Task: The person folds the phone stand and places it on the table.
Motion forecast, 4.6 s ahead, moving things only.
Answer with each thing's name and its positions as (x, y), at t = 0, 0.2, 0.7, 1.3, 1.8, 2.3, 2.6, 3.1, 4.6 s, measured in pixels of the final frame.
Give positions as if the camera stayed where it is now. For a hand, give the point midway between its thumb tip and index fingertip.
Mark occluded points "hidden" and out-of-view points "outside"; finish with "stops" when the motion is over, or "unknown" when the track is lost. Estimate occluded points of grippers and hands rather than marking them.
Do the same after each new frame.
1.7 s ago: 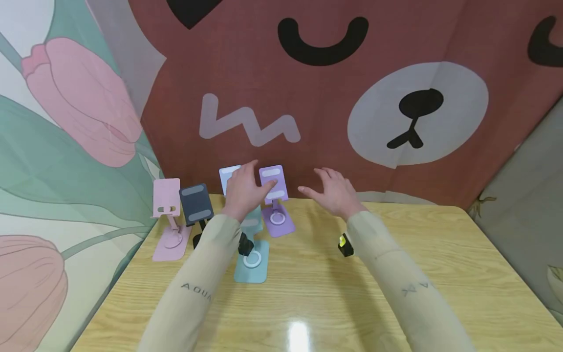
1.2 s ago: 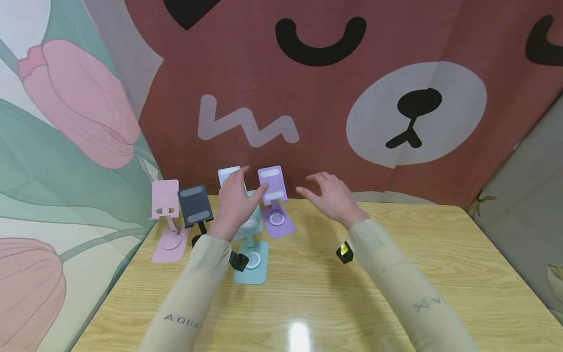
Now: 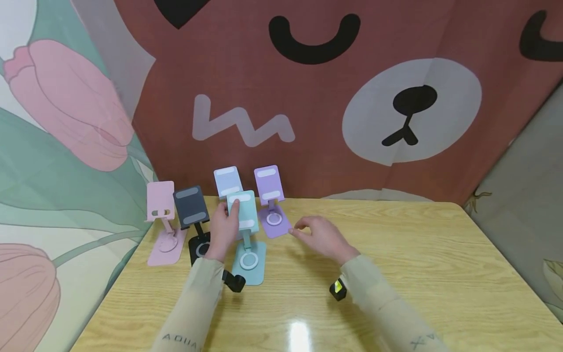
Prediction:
teal phone stand: (247, 238) (247, 238) (247, 237) (253, 228) (262, 223) (273, 220) (280, 220) (287, 219) (292, 215)
left hand: (237, 203) (240, 203) (239, 200) (246, 189) (254, 185) (265, 182) (272, 182) (276, 184) (278, 185)
right hand: (294, 231) (293, 234) (292, 240) (293, 240) (287, 236) (288, 234) (293, 229) (298, 228) (304, 220)

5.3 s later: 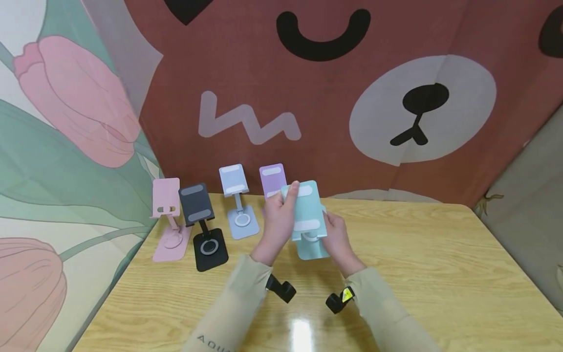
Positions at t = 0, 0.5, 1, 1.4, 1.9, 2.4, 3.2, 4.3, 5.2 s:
left hand: (303, 193) (307, 201) (305, 209) (303, 207) (299, 203) (304, 205) (302, 207) (301, 212) (302, 213)
right hand: (318, 216) (321, 214) (317, 213) (319, 215) (322, 210) (325, 203) (316, 206) (314, 209) (315, 212)

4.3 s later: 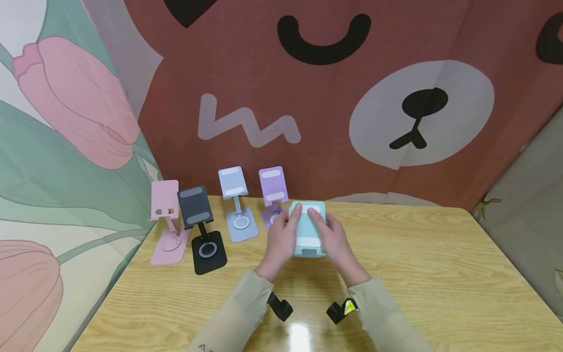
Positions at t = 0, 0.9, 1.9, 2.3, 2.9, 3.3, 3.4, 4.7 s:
teal phone stand: (307, 229) (308, 231) (308, 233) (304, 229) (323, 222) (344, 218) (349, 218) (434, 231)
left hand: (300, 214) (301, 216) (302, 218) (297, 214) (276, 204) (252, 198) (246, 197) (190, 200)
right hand: (314, 212) (315, 215) (315, 218) (314, 222) (337, 214) (361, 210) (366, 210) (456, 225)

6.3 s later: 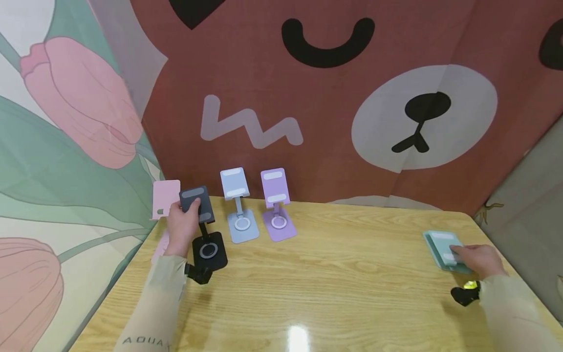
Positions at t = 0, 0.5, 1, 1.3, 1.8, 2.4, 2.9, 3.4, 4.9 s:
black phone stand: (203, 228) (203, 228) (203, 228) (204, 226) (209, 223) (222, 218) (233, 219) (242, 221) (269, 225)
left hand: (189, 200) (188, 199) (187, 198) (189, 196) (196, 190) (213, 186) (226, 187) (236, 188) (265, 191)

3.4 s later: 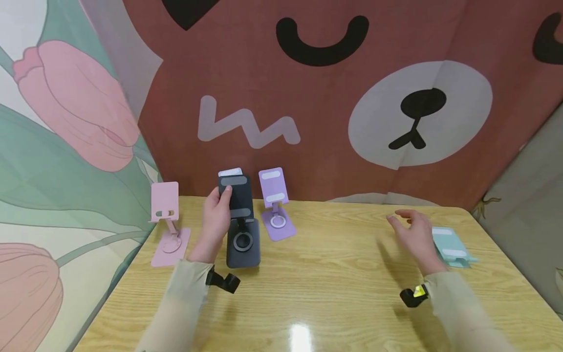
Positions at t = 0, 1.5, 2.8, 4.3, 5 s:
black phone stand: (240, 221) (267, 224) (296, 228) (302, 230) (308, 232)
left hand: (234, 188) (263, 191) (294, 194) (298, 194) (306, 201)
right hand: (396, 213) (325, 233) (309, 236) (310, 237) (315, 236)

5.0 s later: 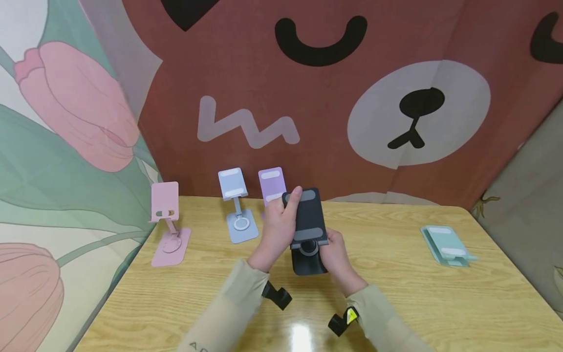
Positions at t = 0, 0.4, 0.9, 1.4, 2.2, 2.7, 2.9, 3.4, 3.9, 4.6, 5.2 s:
black phone stand: (307, 231) (310, 233) (312, 234) (315, 236) (316, 240) (317, 243) (317, 243) (319, 238) (319, 238) stops
left hand: (305, 200) (309, 203) (310, 208) (313, 214) (313, 219) (312, 225) (313, 225) (303, 212) (314, 223) stops
right hand: (314, 236) (316, 234) (317, 232) (320, 229) (322, 225) (322, 227) (322, 226) (326, 223) (326, 221) (332, 216) (319, 221)

